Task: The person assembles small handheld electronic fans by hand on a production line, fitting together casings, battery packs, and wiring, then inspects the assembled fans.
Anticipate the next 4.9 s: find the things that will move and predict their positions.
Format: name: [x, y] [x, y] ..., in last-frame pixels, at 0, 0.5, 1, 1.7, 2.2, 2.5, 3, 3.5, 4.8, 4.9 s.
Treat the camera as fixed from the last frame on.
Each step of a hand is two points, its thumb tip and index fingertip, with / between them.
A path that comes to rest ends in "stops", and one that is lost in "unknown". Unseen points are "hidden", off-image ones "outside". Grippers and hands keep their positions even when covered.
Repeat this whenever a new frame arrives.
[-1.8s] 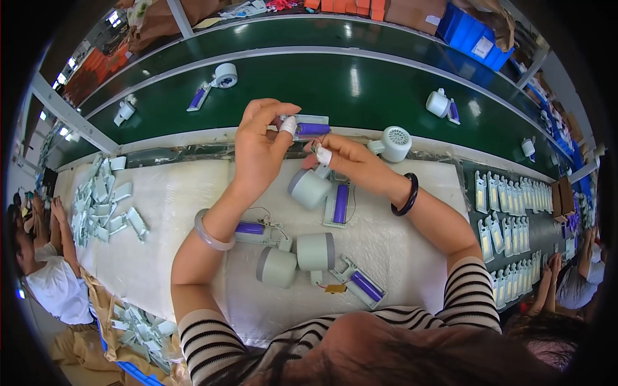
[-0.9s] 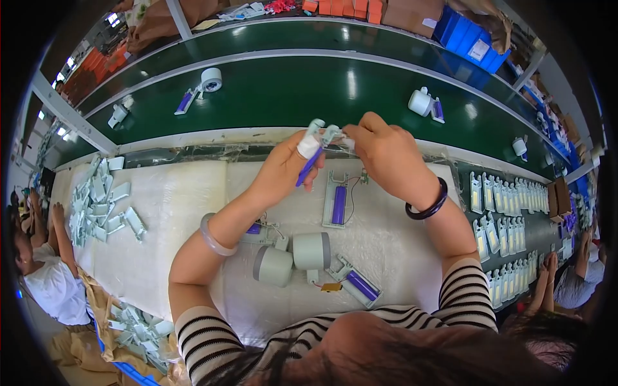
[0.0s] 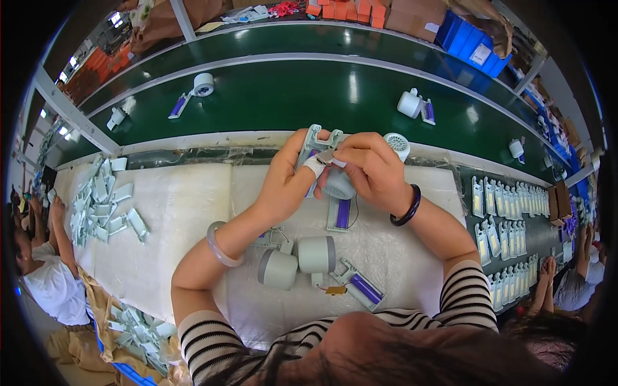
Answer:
mint fan head wired to battery casing: [324, 168] [327, 168] [324, 172] [323, 173] [319, 153] [333, 141] [332, 143] [334, 143] [326, 146] [320, 147]
left hand: [316, 160]/[328, 135] [318, 168]/[331, 138] [323, 166]/[332, 139] [324, 156]/[331, 141] [316, 141]/[317, 137] [310, 139]/[308, 139] [314, 145]/[313, 142] [316, 148]/[315, 140] [312, 149]/[310, 141] [308, 142]/[306, 136]
right hand: [344, 160]/[338, 153] [345, 161]/[339, 155] [344, 161]/[338, 155] [342, 166]/[336, 157] [326, 175]/[318, 133] [341, 155]/[350, 100] [342, 156]/[350, 96] [342, 157]/[350, 96] [337, 162]/[341, 102] [335, 166]/[337, 109]

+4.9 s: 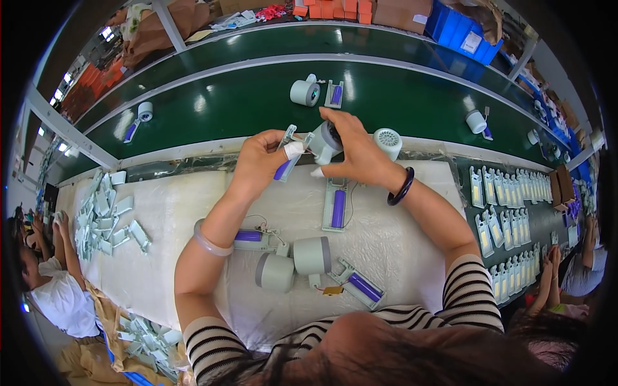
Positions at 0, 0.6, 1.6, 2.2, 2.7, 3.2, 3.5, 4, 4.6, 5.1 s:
mint fan head wired to battery casing: [306, 149] [218, 113] stops
mint fan head wired to battery casing: [316, 93] [307, 93] [337, 133] [333, 145] [314, 134] [312, 148] [309, 152] [318, 151] [321, 157] [321, 158]
left hand: [297, 145]/[296, 139] [279, 96]/[278, 89] [306, 155]/[321, 135] [308, 180]/[302, 159] [313, 138]/[308, 128] [298, 124]/[311, 130] [297, 130]/[306, 138] [316, 147]/[314, 130] [316, 156]/[313, 129] [317, 157]/[316, 131]
right hand: [326, 166]/[324, 109] [347, 127]/[346, 92] [355, 130]/[333, 110] [340, 146]/[337, 143] [340, 139]/[331, 127] [339, 149]/[321, 134] [337, 143]/[323, 126] [338, 141]/[330, 130] [334, 151]/[330, 141] [335, 152]/[330, 143]

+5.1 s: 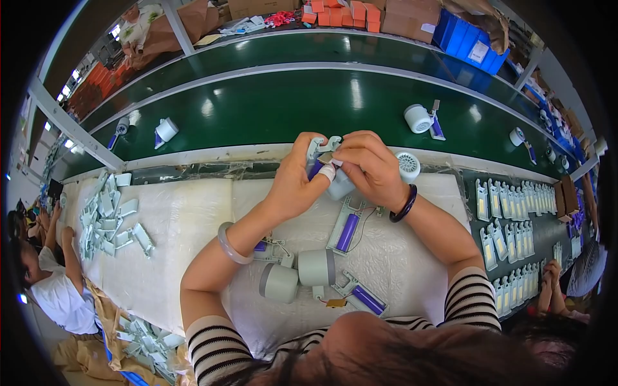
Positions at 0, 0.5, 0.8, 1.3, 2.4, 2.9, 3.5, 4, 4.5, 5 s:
left hand: [324, 168]/[324, 142] [324, 171]/[328, 142] [333, 173]/[330, 146] [342, 174]/[332, 147] [348, 177]/[339, 142] [338, 168]/[333, 148] [351, 180]/[337, 138] [350, 178]/[336, 140] [335, 164]/[335, 145] [334, 163]/[337, 149]

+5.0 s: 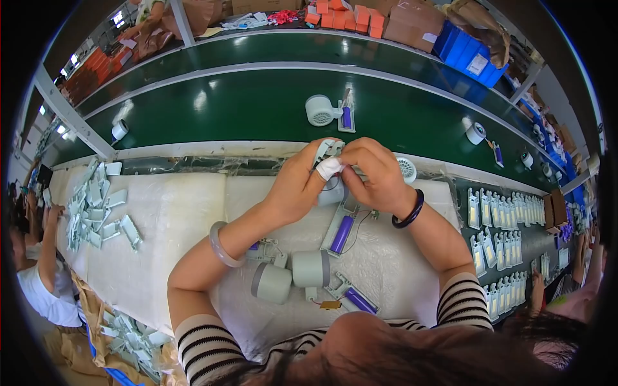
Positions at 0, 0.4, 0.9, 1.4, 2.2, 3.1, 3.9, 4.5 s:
mint fan head wired to battery casing: [329, 172] [326, 172] [343, 150] [367, 146] [352, 149] [331, 143] [373, 126] [393, 151]
mint fan head wired to battery casing: [330, 112] [330, 112] [330, 112] [330, 112] [330, 112] [330, 112] [262, 113] [390, 249]
left hand: [334, 163]/[336, 149] [332, 158]/[329, 156] [325, 152]/[321, 135] [316, 148]/[309, 138] [318, 152]/[314, 144] [325, 143]/[318, 141] [254, 120]/[254, 102] [347, 226]/[347, 188]
right hand: [346, 168]/[341, 159] [344, 166]/[339, 157] [331, 174]/[325, 129] [337, 174]/[341, 129] [341, 175]/[343, 129] [347, 161]/[347, 121] [360, 139]/[358, 119] [354, 166]/[338, 169]

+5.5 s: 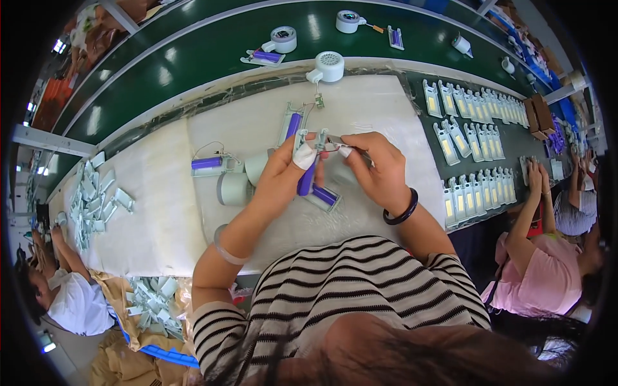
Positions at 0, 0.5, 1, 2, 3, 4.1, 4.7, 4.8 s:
mint fan head wired to battery casing: [314, 162] [314, 168] [318, 167] [319, 166] [317, 163] [316, 158] [276, 133] [249, 123]
left hand: [315, 150]/[322, 136] [314, 167]/[321, 143] [316, 175]/[326, 148] [328, 173]/[326, 149] [324, 168]/[325, 149] [303, 160]/[299, 146] [266, 126]/[264, 115] [245, 112]/[246, 103]
right hand: [351, 151]/[347, 139] [340, 170]/[335, 160] [341, 168]/[335, 159] [340, 169]/[333, 158] [338, 169]/[331, 163] [329, 184]/[324, 147] [310, 160]/[297, 120] [294, 142]/[277, 105]

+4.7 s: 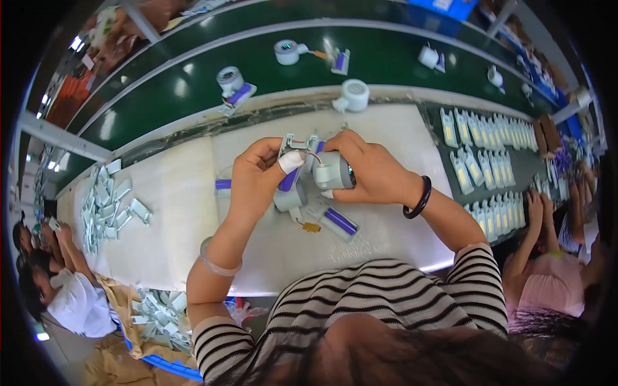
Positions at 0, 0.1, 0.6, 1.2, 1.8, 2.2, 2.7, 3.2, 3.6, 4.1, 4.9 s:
mint fan head wired to battery casing: [313, 167] [275, 161] [207, 135] [213, 124] [185, 84] [180, 87] stops
mint fan head wired to battery casing: [309, 55] [309, 55] [309, 55] [309, 55] [290, 59] [280, 69] [310, 94] [335, 122] [325, 149] [332, 177] [344, 184]
left hand: [296, 156]/[294, 145] [275, 140]/[275, 131] [232, 111]/[235, 107] [234, 102]/[237, 105] [195, 83]/[188, 77] [271, 92]/[261, 85] [298, 120]/[295, 99] [323, 124]/[331, 93] [341, 159]/[342, 133] [349, 186]/[355, 160] [352, 183]/[352, 164]
right hand: [336, 191]/[326, 151] [322, 173]/[307, 135] [276, 131]/[259, 104] [271, 119]/[256, 98] [291, 56]/[286, 44] [274, 68]/[265, 61] [318, 94]/[301, 69] [378, 126]/[371, 103] [384, 162]/[379, 155] [367, 213]/[369, 207] [375, 185]/[372, 173]

